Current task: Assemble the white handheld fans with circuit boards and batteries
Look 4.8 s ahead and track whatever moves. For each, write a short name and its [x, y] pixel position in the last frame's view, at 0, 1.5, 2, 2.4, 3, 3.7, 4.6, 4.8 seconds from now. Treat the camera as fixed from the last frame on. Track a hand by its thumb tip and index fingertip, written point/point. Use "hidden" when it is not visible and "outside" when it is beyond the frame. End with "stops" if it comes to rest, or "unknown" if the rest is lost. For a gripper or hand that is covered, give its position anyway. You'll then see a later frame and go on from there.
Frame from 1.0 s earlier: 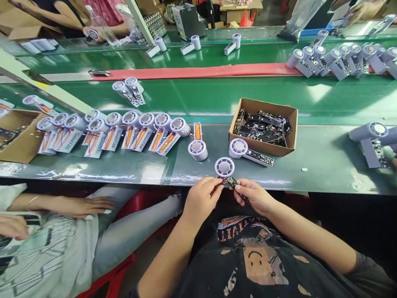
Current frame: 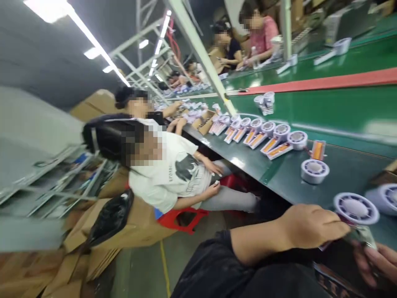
white handheld fan: [352, 215] [341, 215] [340, 215] [341, 214] [336, 211] [340, 213] [336, 210] [334, 208]
black circuit board: [366, 240] [359, 243] [357, 242] [356, 242] [357, 240] [362, 242] [360, 242] [364, 248]
left hand: [332, 227]/[331, 213] [330, 222]/[336, 224] [328, 222]/[334, 226] [329, 222]/[333, 221] [325, 216]/[323, 221] [328, 229]/[342, 223] [329, 234]/[335, 218] [333, 230]/[332, 218]
right hand: [345, 226]/[332, 233] [358, 245]/[347, 249] [360, 247]/[349, 254] [359, 246]/[349, 252] [357, 247]/[352, 231] [362, 249]/[355, 233] [363, 251]/[352, 231] [359, 255]/[351, 228]

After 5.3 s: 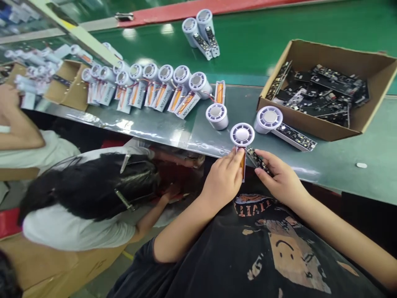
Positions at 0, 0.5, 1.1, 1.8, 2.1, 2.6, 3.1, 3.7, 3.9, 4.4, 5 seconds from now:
white handheld fan: [242, 142] [242, 139] [243, 137] [242, 141] [244, 136] [244, 144] [245, 147] [243, 150] [244, 148] [249, 156] [242, 153]
left hand: [239, 167]/[242, 150] [240, 170]/[242, 153] [239, 164]/[242, 149] [238, 164]/[242, 151] [238, 160]/[242, 150] [231, 149]/[243, 128] [239, 154]/[241, 134] [239, 155]/[240, 135] [246, 163]/[254, 144] [252, 161]/[252, 155] [243, 161]/[248, 148]
right hand: [256, 169]/[253, 151] [257, 169]/[256, 151] [257, 168]/[253, 150] [260, 168]/[255, 149] [259, 166]/[254, 148] [265, 165]/[259, 150] [268, 167]/[260, 154] [266, 168]/[257, 154] [259, 173]/[254, 159] [269, 170]/[260, 160] [269, 169]/[258, 161]

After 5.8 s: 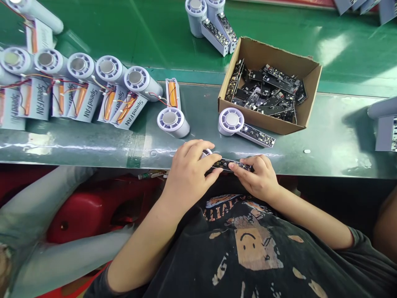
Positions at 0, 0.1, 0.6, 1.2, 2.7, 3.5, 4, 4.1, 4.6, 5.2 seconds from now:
right hand: [239, 171]/[226, 166] [239, 171]/[226, 166] [239, 169]/[228, 166] [234, 172]/[227, 165] [231, 175]/[225, 167] [234, 169]/[222, 164] [234, 168]/[222, 163] [234, 168]/[221, 163] [233, 168]/[222, 163] [237, 169]/[230, 166]

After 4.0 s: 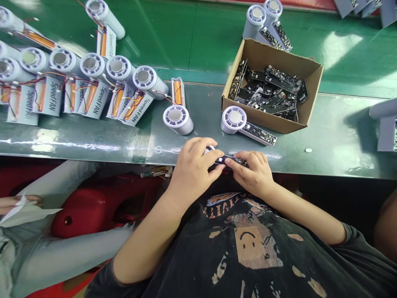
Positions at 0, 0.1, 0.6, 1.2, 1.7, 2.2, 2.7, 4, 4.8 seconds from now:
white handheld fan: [213, 155] [213, 155] [213, 155] [213, 155] [224, 152] [231, 146] stops
black circuit board: [231, 160] [231, 160] [231, 160] [231, 160] [243, 156] [252, 150] [251, 148] stops
white fan with orange battery: [177, 113] [177, 113] [177, 113] [177, 113] [177, 113] [177, 113] [177, 113] [177, 113] [187, 124]
left hand: [220, 161]/[222, 156] [220, 161]/[222, 156] [220, 161]/[221, 156] [220, 161]/[221, 155] [228, 161]/[230, 137] [213, 167]/[217, 150] [230, 151]/[227, 126] [185, 143]/[176, 116] [182, 137]/[178, 115]
right hand: [236, 166]/[224, 160] [236, 166]/[224, 160] [235, 166]/[225, 160] [239, 167]/[232, 163] [249, 160]/[242, 155] [262, 154]/[259, 141] [257, 159]/[254, 142] [258, 165]/[253, 149] [256, 160]/[252, 146]

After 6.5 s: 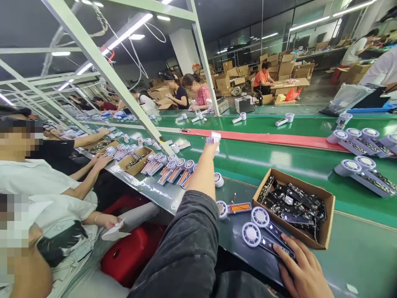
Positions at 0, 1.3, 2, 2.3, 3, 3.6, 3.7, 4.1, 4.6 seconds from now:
white handheld fan: [256, 238] [258, 237] [255, 242] [255, 242] [257, 238] [287, 276] [312, 296] [361, 263] [361, 264]
black circuit board: [273, 249] [275, 249] [274, 253] [273, 252] [274, 249] outside outside [379, 294] [381, 297]
white handheld fan with circuit board: [268, 225] [268, 225] [268, 225] [268, 225] [268, 227] [305, 270] [335, 294] [395, 276] [395, 275]
white fan with orange battery: [228, 209] [227, 227] [227, 223] [226, 222] [226, 222] [226, 222] [226, 222] [232, 236] [241, 242]
white fan with orange battery: [214, 139] [223, 202] stops
left hand: [221, 140]/[218, 139] [225, 236]/[223, 219] [228, 235]/[223, 212] [228, 233]/[224, 212] [227, 234]/[223, 212] [225, 231]/[219, 207] [225, 231]/[220, 210] [226, 240]/[227, 218] [239, 245]/[242, 226]
right hand: [284, 261]/[275, 247] [283, 265]/[273, 247] [281, 272]/[272, 251] [281, 272]/[271, 252] [281, 268]/[277, 244] outside/[324, 293] outside [372, 297]/outside [265, 262]/[259, 240]

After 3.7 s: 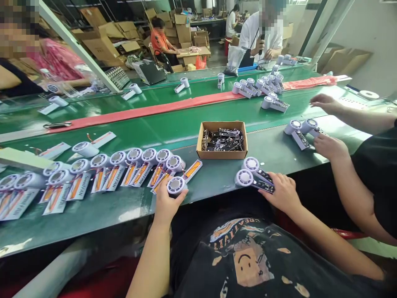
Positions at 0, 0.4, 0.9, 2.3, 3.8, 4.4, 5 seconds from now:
white handheld fan: [249, 180] [262, 149] stops
black circuit board: [264, 185] [270, 157] stops
white handheld fan with circuit board: [257, 170] [273, 145] stops
white fan with orange battery: [181, 181] [191, 186] [200, 183] [201, 174] [198, 179] stops
left hand: [185, 189]/[172, 177] [188, 194]/[182, 178] [200, 188]/[196, 174] [199, 189]/[202, 192] [190, 199]/[194, 196] [192, 198]/[194, 190] [195, 199]/[197, 191]
right hand: [261, 188]/[267, 175] [268, 160]/[281, 151] [220, 181]/[211, 173] [208, 179]/[207, 180] [204, 187]/[202, 191] [199, 189]/[203, 194] [198, 191]/[202, 194]

